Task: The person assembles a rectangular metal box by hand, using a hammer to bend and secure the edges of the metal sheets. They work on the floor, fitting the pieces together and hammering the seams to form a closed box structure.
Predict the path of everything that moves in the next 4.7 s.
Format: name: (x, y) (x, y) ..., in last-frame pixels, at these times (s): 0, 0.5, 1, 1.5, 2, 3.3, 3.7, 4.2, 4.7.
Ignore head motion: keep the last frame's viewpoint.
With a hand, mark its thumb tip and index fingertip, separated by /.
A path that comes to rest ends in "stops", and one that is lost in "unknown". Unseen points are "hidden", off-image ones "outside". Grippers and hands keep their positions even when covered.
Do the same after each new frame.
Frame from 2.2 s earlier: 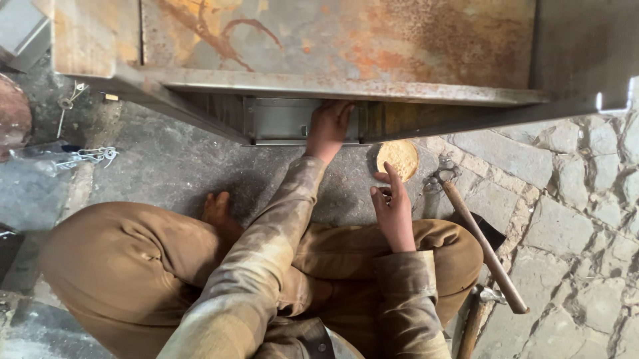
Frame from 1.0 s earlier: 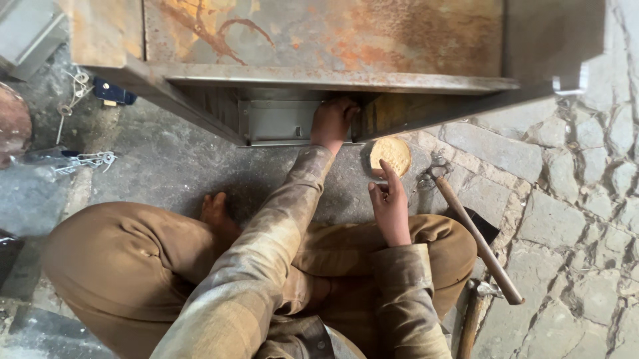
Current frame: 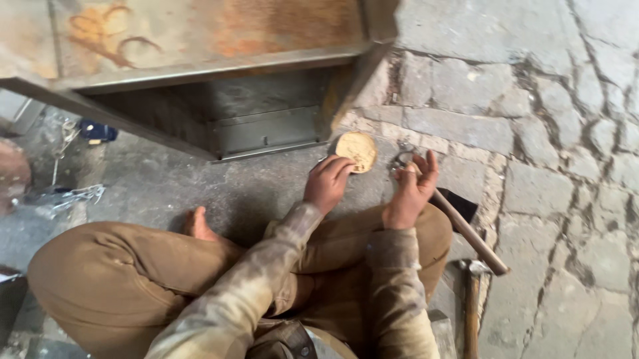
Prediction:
rust-stained metal box body: (225, 75) (225, 75) (225, 75) (225, 75) (225, 75) (248, 70) (244, 27) outside (517, 54)
left hand: (347, 164)/(347, 159) (321, 127)/(323, 122) (327, 133)/(323, 133) (325, 131)/(327, 127) (329, 175)/(324, 156) (222, 164)/(197, 100) (204, 89)/(190, 64) outside (361, 93)/(365, 85)
right hand: (410, 168)/(430, 152) (401, 168)/(414, 149) (396, 168)/(408, 150) (392, 170)/(401, 151) (342, 184)/(340, 169) (282, 172)/(274, 148) (270, 160)/(263, 153) (291, 129)/(307, 103) (482, 125)/(485, 126)

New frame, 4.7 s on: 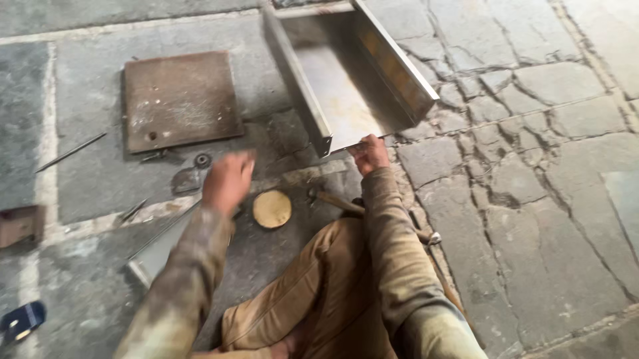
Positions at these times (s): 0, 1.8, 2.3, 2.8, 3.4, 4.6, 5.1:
rust-stained metal box body: (344, 80) hidden hidden (386, 83) stops
metal box body with chalk mark: hidden outside outside outside (105, 267) (140, 258) (143, 264)
wooden-handled hammer with dark head: (354, 209) (354, 209) (354, 209) (354, 209) (358, 204) (259, 296) (263, 236)
left hand: (250, 164)/(250, 156) (9, 353)/(6, 340) outside outside (151, 313)/(148, 307) (236, 281)/(234, 279) (241, 238)/(227, 228)

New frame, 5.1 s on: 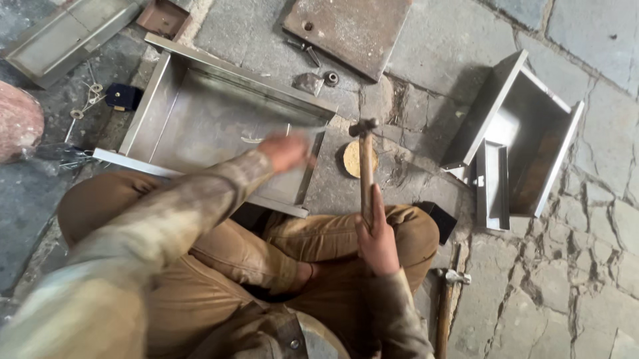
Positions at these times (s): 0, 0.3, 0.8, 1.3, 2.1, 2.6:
metal box body with chalk mark: (225, 128) (225, 135) (223, 133) (232, 128) (277, 93) (253, 79)
wooden-handled hammer with dark head: (366, 179) (350, 147) (346, 147) (435, 163) hidden hidden
narrow dull metal tray: (70, 35) (70, 35) (70, 35) (70, 35) (70, 35) (86, 32)
left hand: (311, 167)/(301, 151) (302, 97)/(305, 99) (305, 100)/(306, 103) (307, 210)/(293, 196) outside (88, 55)/(85, 50)
right hand: (359, 221)/(377, 190) (345, 194)/(364, 164) (345, 197)/(358, 165) (436, 188)/(441, 159) (290, 80)/(285, 44) (316, 93)/(311, 46)

